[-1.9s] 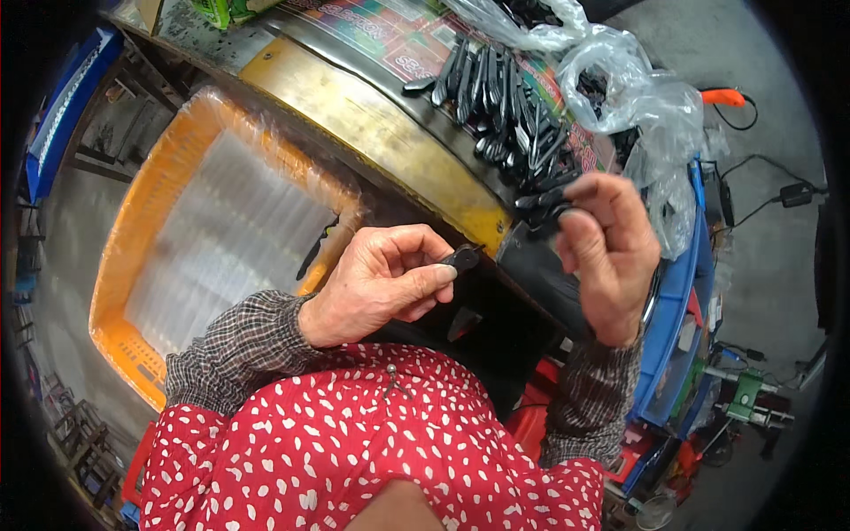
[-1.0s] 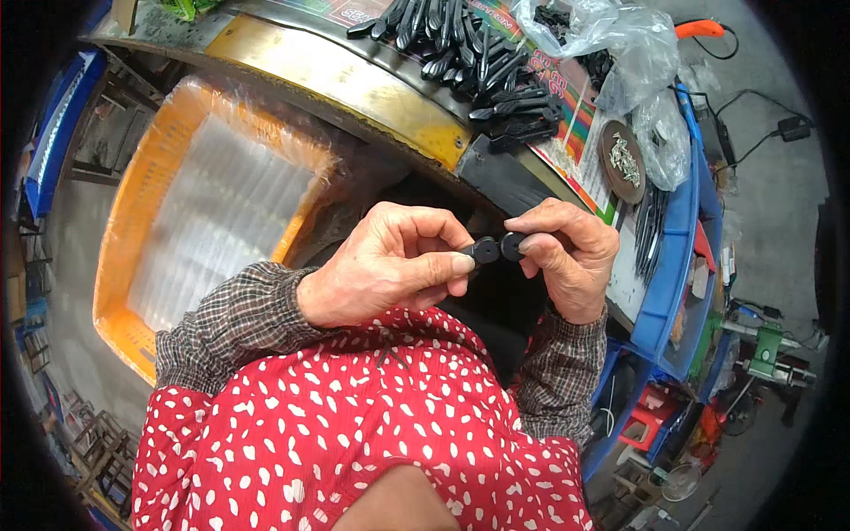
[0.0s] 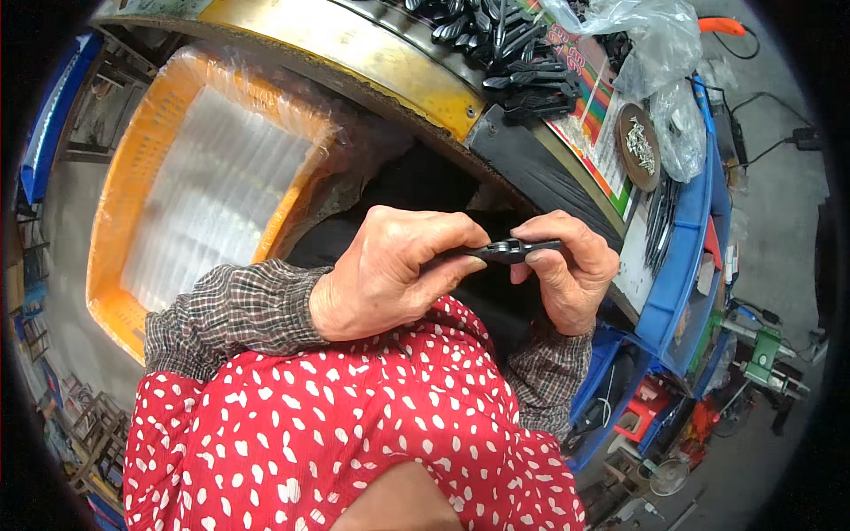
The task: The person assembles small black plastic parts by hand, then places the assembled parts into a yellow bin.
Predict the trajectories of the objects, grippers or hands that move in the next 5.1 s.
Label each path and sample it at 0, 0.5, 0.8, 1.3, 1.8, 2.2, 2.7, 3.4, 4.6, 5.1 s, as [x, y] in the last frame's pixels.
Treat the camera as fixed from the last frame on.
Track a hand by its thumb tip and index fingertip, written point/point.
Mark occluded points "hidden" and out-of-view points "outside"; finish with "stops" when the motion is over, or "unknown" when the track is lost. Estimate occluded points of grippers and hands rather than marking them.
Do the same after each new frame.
black plastic handle with round end: [475, 252] [479, 250] [475, 253] [470, 257] [468, 254] [464, 255] [471, 250] [497, 216] stops
thin black plastic arm with round end: [534, 247] [522, 241] [504, 244] [494, 250] [492, 248] [486, 249] [491, 244] [527, 206] stops
left hand: [471, 268]/[480, 248] [478, 264]/[477, 258] [476, 262]/[475, 267] [471, 263]/[467, 270] [470, 258]/[464, 267] [467, 261]/[460, 268] [471, 254]/[465, 260] [492, 228]/[490, 229] [500, 220]/[496, 222] [499, 227]/[496, 227]
right hand: [525, 252]/[520, 230] [516, 239]/[510, 226] [508, 231]/[497, 231] [499, 236]/[487, 241] [498, 235]/[484, 238] [488, 237]/[476, 240] [495, 233]/[482, 236] [639, 187]/[649, 177] [592, 210]/[598, 208] [517, 232]/[536, 225]

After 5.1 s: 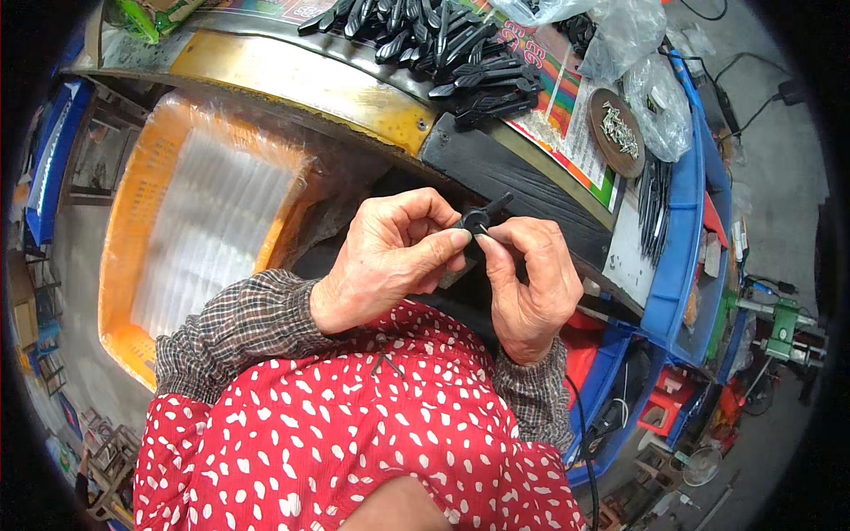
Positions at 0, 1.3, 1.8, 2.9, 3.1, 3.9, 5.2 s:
black plastic handle with round end: [464, 224] [457, 230] hidden [459, 243] [463, 250] [450, 240] [475, 236]
thin black plastic arm with round end: [494, 207] [495, 209] [488, 208] [490, 226] [491, 240] [485, 222] [517, 220]
small silver screw: [481, 230] hidden hidden [475, 239] [479, 248] hidden hidden
right hand: [484, 239]/[500, 230] [479, 222]/[471, 215] [477, 219]/[470, 220] [489, 215]/[480, 211] [507, 219]/[479, 229] [464, 231]/[463, 215] [594, 198]/[589, 192]

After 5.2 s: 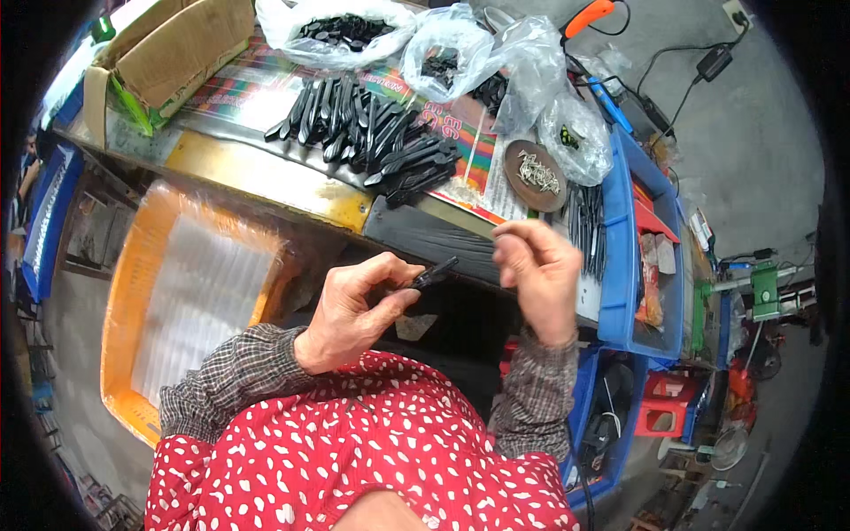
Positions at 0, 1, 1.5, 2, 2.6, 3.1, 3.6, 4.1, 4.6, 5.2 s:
black plastic handle with round end: [412, 285] [440, 263] [433, 261] [428, 266] [428, 265] [430, 261] [436, 267] [431, 272] [425, 273] [427, 284]
thin black plastic arm with round end: [442, 268] [462, 249] [455, 246] [451, 251] [452, 250] [454, 243] [461, 249] [453, 255] [446, 255] [452, 265]
small black knob with green centre: hidden hidden hidden hidden [583, 146] [576, 167] [522, 225] [481, 267] [459, 276] [442, 290]
left hand: [412, 296]/[418, 279] [435, 276]/[438, 261] [425, 273]/[429, 261] [423, 280]/[426, 268] [425, 277]/[427, 267] [428, 270]/[429, 261] [435, 276]/[435, 267] [427, 282]/[429, 274] [419, 280]/[424, 274] [423, 293]/[431, 281]
right hand: [501, 238]/[498, 235] [563, 141]/[566, 141] [575, 141]/[578, 143] [580, 147]/[583, 148] [584, 144]/[586, 141] [582, 166]/[584, 163] [526, 227]/[528, 220] [482, 272]/[488, 257] [461, 281]/[468, 258] [441, 295]/[449, 282]

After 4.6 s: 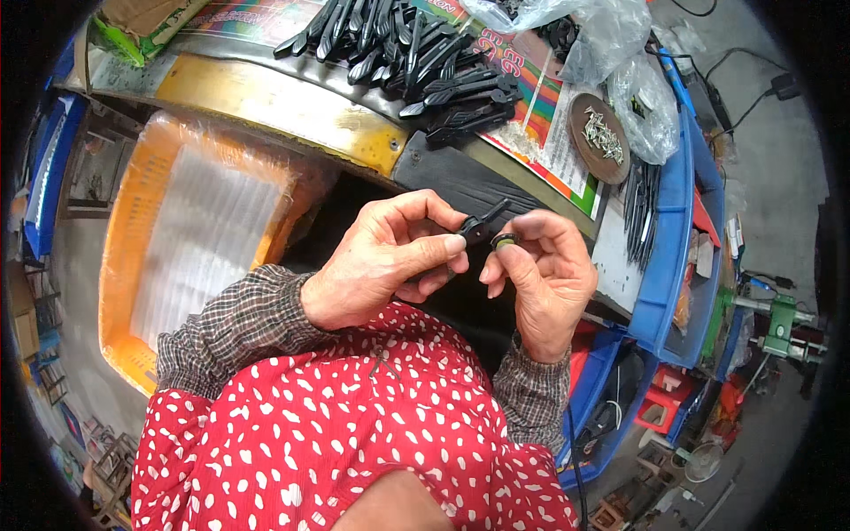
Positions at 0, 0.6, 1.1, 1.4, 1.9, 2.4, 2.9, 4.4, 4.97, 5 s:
black plastic handle with round end: [464, 232] [464, 246] [461, 245] [460, 247] [456, 253] [460, 255] [460, 248] [444, 246] stops
thin black plastic arm with round end: [493, 214] [498, 228] [496, 229] [497, 231] [497, 240] [498, 242] [501, 234] [484, 223] stops
small black knob with green centre: [503, 242] [480, 254] [479, 252] [479, 254] [473, 258] [477, 261] [480, 252] [470, 242] stops
left hand: [455, 240]/[462, 232] [457, 257]/[469, 242] [458, 259]/[467, 247] [457, 261]/[466, 251] [450, 265]/[463, 249] [454, 269]/[467, 253] [456, 266]/[470, 248] [442, 261]/[457, 238] stops
right hand: [505, 249]/[518, 221] [478, 261]/[491, 246] [477, 260]/[496, 242] [481, 256]/[519, 226] [475, 260]/[521, 218] [477, 262]/[510, 225] [478, 254]/[507, 230] [463, 238]/[483, 235] [454, 242]/[487, 235] [456, 240]/[488, 234]

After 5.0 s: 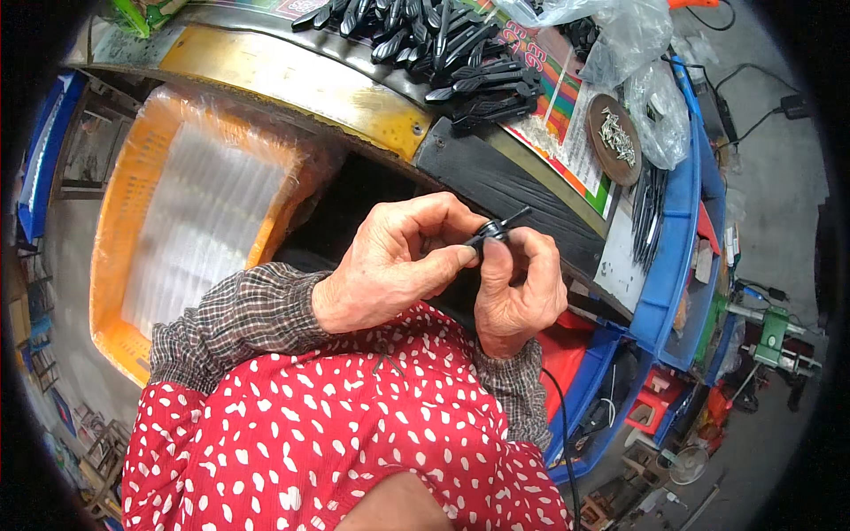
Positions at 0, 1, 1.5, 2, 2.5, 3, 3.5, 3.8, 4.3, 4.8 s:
thin black plastic arm with round end: [515, 218] [517, 222] [520, 218] [515, 214] [512, 212] [509, 205] [510, 208] [511, 200] [512, 213] [506, 200]
left hand: [470, 256]/[486, 236] [469, 259]/[486, 234] [474, 259]/[490, 232] [469, 253]/[483, 231] [468, 255]/[481, 233] [469, 248]/[482, 223] [468, 252]/[482, 227] [472, 244]/[487, 219] [472, 251]/[486, 227] [462, 243]/[470, 216]
right hand: [485, 236]/[517, 230] [505, 241]/[567, 196] [514, 225]/[563, 190] [480, 231]/[504, 240] [473, 235]/[501, 236] [475, 221]/[490, 234] [483, 226]/[496, 235] [481, 218]/[485, 240] [490, 230]/[496, 239] [500, 211]/[487, 243]

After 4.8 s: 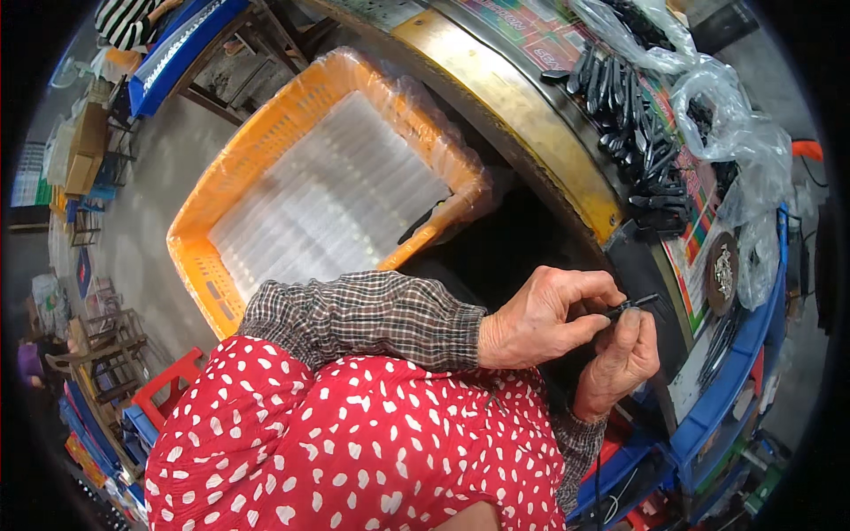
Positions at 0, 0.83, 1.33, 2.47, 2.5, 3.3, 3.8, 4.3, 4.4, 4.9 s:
black plastic handle with round end: [612, 312] [416, 202] [419, 207] [429, 206] [431, 205] [419, 214] [419, 214] hidden hidden hidden
thin black plastic arm with round end: [643, 301] [442, 184] [437, 193] [447, 191] [447, 191] [448, 188] [448, 188] hidden hidden hidden
black plastic handle with round end: [556, 74] [556, 74] [556, 74] [556, 74] [556, 74] [556, 74] [569, 64] [579, 57] [579, 55] [576, 30]
left hand: [602, 324]/[615, 305] [420, 210]/[424, 203] [422, 210]/[417, 201] [430, 204]/[435, 194] [429, 204]/[435, 194] [520, 80]/[524, 71] [583, 64]/[577, 46] [582, 70]/[579, 45] [575, 67]/[574, 44] [570, 46]/[573, 33]
right hand: [635, 309]/[612, 329] [614, 309]/[613, 324] [612, 299]/[611, 315] [610, 292]/[609, 306] [610, 292]/[610, 307] [637, 308]/[644, 322] [645, 311]/[651, 323] [710, 319]/[709, 331] [719, 325]/[718, 333] [719, 323]/[721, 335]

